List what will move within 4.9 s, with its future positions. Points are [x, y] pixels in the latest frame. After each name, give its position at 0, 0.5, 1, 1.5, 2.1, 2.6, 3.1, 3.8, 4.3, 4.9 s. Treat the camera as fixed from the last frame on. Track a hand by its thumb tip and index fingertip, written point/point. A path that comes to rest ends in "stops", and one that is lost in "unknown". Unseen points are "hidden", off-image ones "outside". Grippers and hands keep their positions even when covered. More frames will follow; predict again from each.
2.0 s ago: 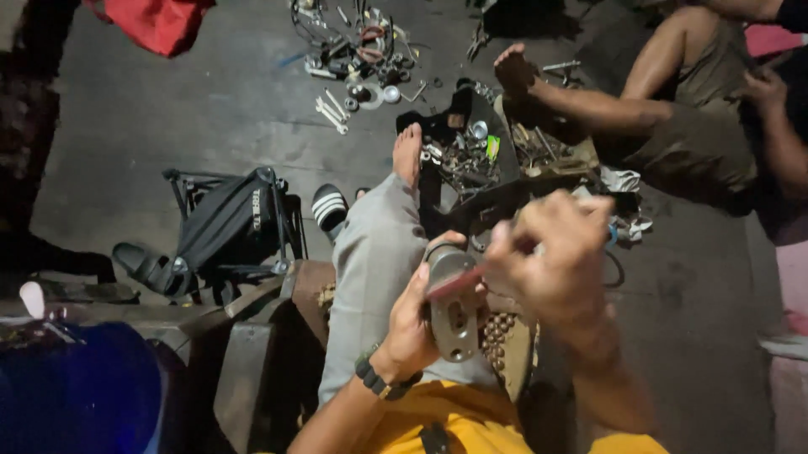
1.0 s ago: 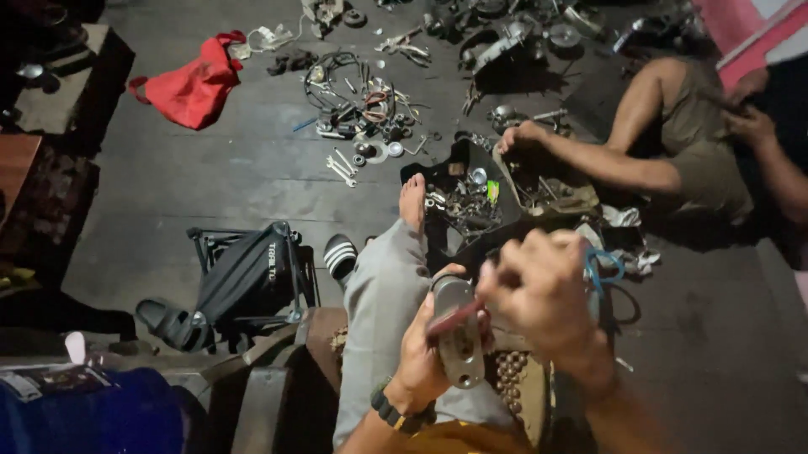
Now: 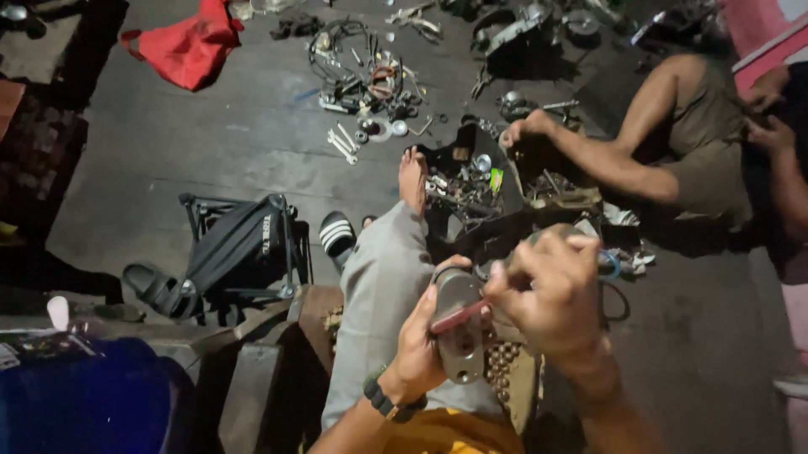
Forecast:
oval gray metal part: [458, 325] [458, 327] [454, 321] [453, 321] [448, 320] [445, 319] [435, 309] [424, 299] [419, 294] [407, 277]
red toothbrush: [486, 304] [481, 315] [478, 320] [481, 313] [489, 302] [479, 311] [477, 307] [467, 319] [467, 322] [488, 293]
left hand: [433, 285]/[464, 260] [436, 290]/[460, 260] [429, 286]/[458, 257] [424, 284]/[457, 257] [420, 284]/[450, 253] [415, 283]/[443, 251] [401, 273]/[427, 243] [393, 269]/[417, 241] [381, 261]/[410, 232] [368, 245]/[417, 233]
right hand: [492, 270]/[514, 282] [486, 278]/[511, 298] [482, 283]/[503, 296] [487, 275]/[506, 294] [497, 263]/[522, 286] [491, 273]/[510, 293] [486, 273]/[505, 288] [473, 281]/[495, 290] [475, 285]/[498, 294] [489, 263]/[506, 272]

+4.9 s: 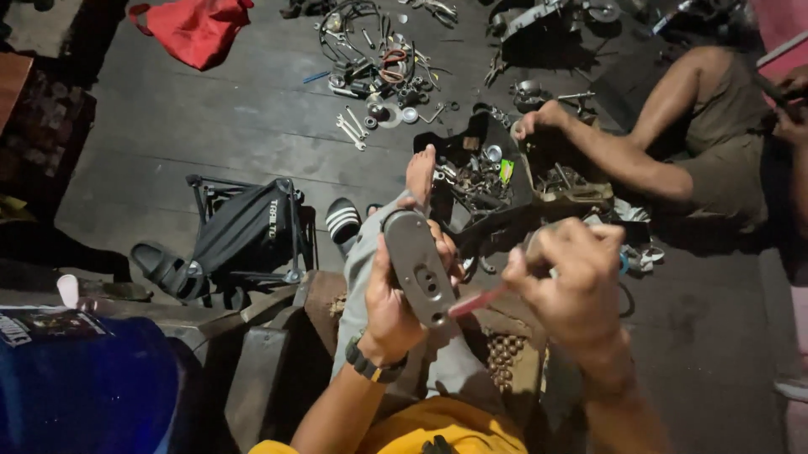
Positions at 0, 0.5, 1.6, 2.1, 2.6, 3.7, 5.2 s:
oval gray metal part: [419, 269] [423, 266] [422, 273] [424, 274] [420, 275] [425, 276] [403, 228]
red toothbrush: [501, 290] [507, 282] [491, 306] [496, 299] [498, 291] [481, 313] [483, 263]
left hand: [381, 234]/[432, 225] [385, 232]/[438, 236] [383, 236]/[435, 237] [385, 238]/[438, 235] [382, 241]/[433, 255] [389, 239]/[441, 235] [355, 207]/[374, 173]
right hand: [505, 260]/[522, 271] [516, 245]/[533, 264] [501, 272]/[519, 291] [503, 262]/[520, 282] [501, 253]/[530, 279] [492, 274]/[516, 290] [503, 293]/[481, 252]

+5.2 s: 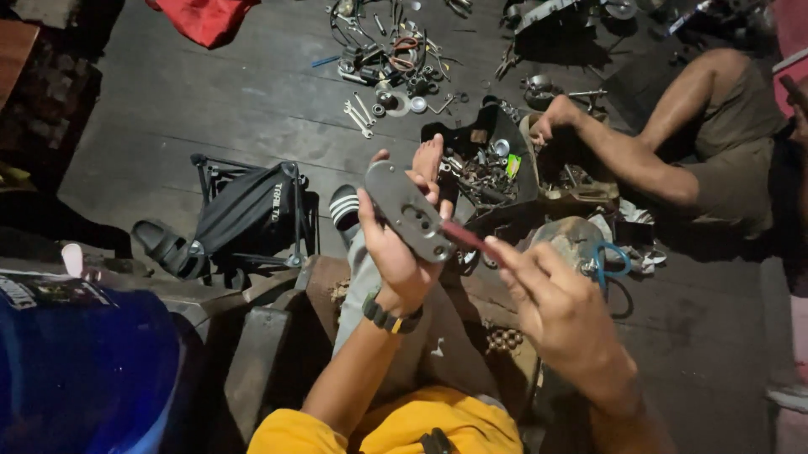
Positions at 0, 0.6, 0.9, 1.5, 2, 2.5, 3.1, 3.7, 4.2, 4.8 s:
oval gray metal part: [409, 212] [420, 222] [416, 221] [428, 226] [425, 228] [425, 229] [437, 235] [438, 246] [461, 251] [470, 250]
red toothbrush: [490, 250] [465, 262] [472, 266] [472, 259] [472, 267] [484, 274] [485, 271] [495, 268] [511, 256] [516, 262]
left hand: [361, 189]/[382, 155] [374, 200]/[397, 170] [373, 199]/[394, 169] [390, 198]/[411, 170] [387, 200]/[409, 173] [382, 203]/[426, 197] [401, 206]/[431, 187] [404, 214]/[451, 213] [442, 213]/[473, 199] [454, 211]/[486, 201]
right hand: [508, 281]/[489, 238] [485, 297]/[464, 250] [490, 300]/[474, 257] [487, 295]/[472, 252] [489, 305]/[471, 258] [506, 316]/[487, 268] [509, 304]/[494, 260] [508, 280]/[503, 256] [514, 256]/[518, 247] [520, 262]/[522, 254]

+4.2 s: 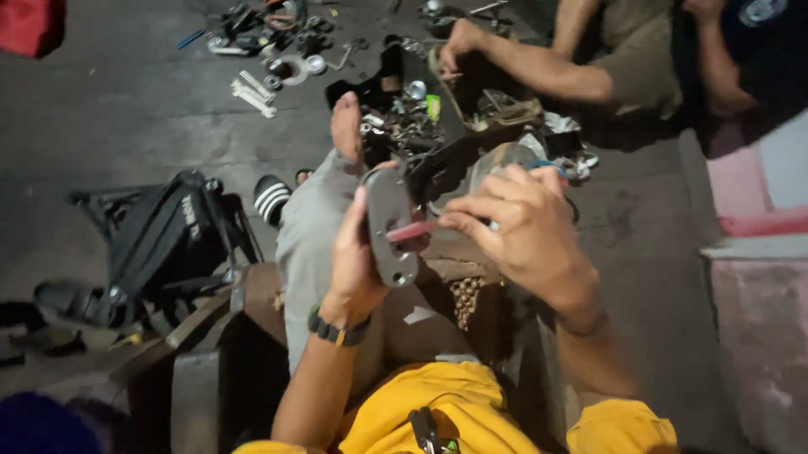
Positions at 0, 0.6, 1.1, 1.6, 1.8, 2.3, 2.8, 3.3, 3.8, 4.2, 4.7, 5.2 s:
oval gray metal part: [391, 227] [400, 224] [405, 228] [409, 227] [409, 229] [407, 225] [398, 219] [402, 222] [405, 221] [401, 223] [394, 220] [394, 227]
red toothbrush: [442, 223] [449, 227] [456, 237] [460, 233] [461, 222] [457, 220] [451, 228] [448, 229] [456, 233] [451, 251] [444, 250] [443, 246]
left hand: [358, 192]/[391, 165] [371, 186]/[405, 165] [376, 188]/[411, 167] [380, 188]/[414, 166] [382, 189]/[416, 168] [378, 186]/[414, 162] [374, 189]/[406, 160] [377, 193]/[410, 166] [382, 190]/[413, 165] [372, 194]/[415, 172] [375, 198]/[409, 174] [376, 205]/[411, 181]
right hand: [444, 223]/[448, 211] [453, 227]/[454, 216] [459, 240]/[458, 231] [466, 235]/[460, 225] [462, 225]/[461, 214] [462, 222]/[461, 215] [464, 246]/[456, 223] [456, 243]/[453, 223] [466, 248]/[463, 227] [462, 265]/[457, 244] [454, 266]/[444, 247] [456, 257]/[448, 239]

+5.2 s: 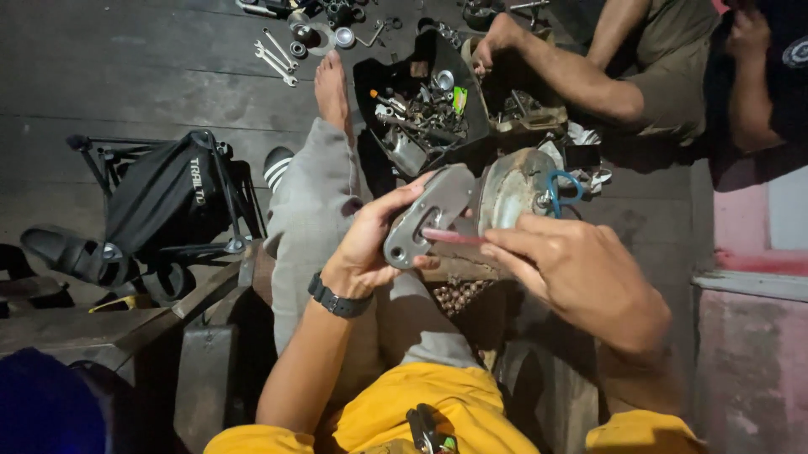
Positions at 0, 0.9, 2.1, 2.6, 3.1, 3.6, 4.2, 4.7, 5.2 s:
red toothbrush: [482, 242] [488, 242] [492, 214] [482, 223] [481, 219] [465, 244] [477, 220] [474, 219] [480, 222]
left hand: [416, 191]/[451, 171] [420, 200]/[458, 179] [414, 190]/[448, 175] [416, 185]/[456, 175] [415, 184]/[455, 175] [428, 178]/[453, 169] stops
right hand: [496, 256]/[488, 236] [501, 255]/[498, 240] [497, 230]/[499, 212] [488, 241]/[496, 230] [484, 235]/[491, 227] [469, 255]/[471, 247] [484, 237]/[484, 229] [479, 233]/[485, 229] [483, 238]/[493, 232]

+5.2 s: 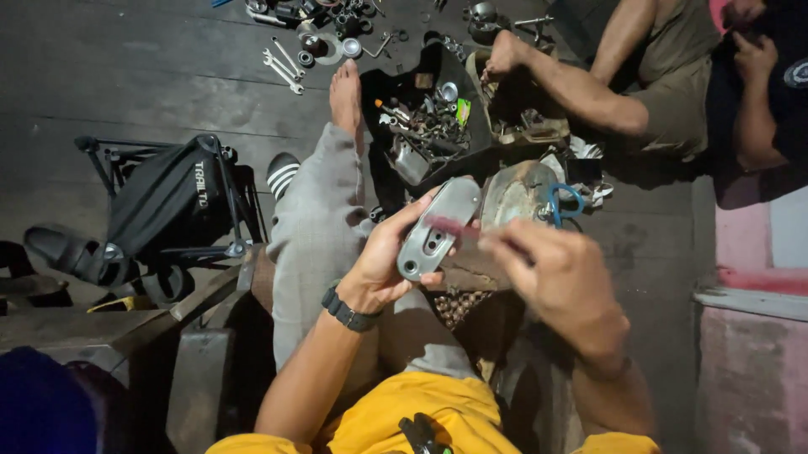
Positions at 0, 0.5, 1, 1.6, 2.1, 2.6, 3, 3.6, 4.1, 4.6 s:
oval gray metal part: [438, 228] [436, 228] [438, 232] [440, 229] [441, 227] [437, 222] [424, 203] [399, 200] stops
red toothbrush: [482, 235] [483, 246] [506, 223] [514, 210] [501, 216] [500, 233] [493, 203] [467, 205] [446, 222] [440, 240]
left hand: [427, 194]/[448, 183] [429, 193]/[449, 179] [427, 198]/[452, 182] [430, 197]/[449, 178] [425, 199]/[451, 176] [410, 200]/[448, 179] [398, 190]/[437, 151] [371, 177]/[417, 171] [375, 188]/[413, 158] [371, 187]/[416, 163]
right hand: [485, 250]/[495, 245] [491, 258]/[495, 252] [514, 239]/[515, 235] [518, 228]/[526, 224] [507, 235]/[509, 235] [521, 262]/[514, 220] [512, 236]/[508, 214] [484, 238]/[471, 201] [470, 257]/[457, 222] [466, 273]/[451, 235]

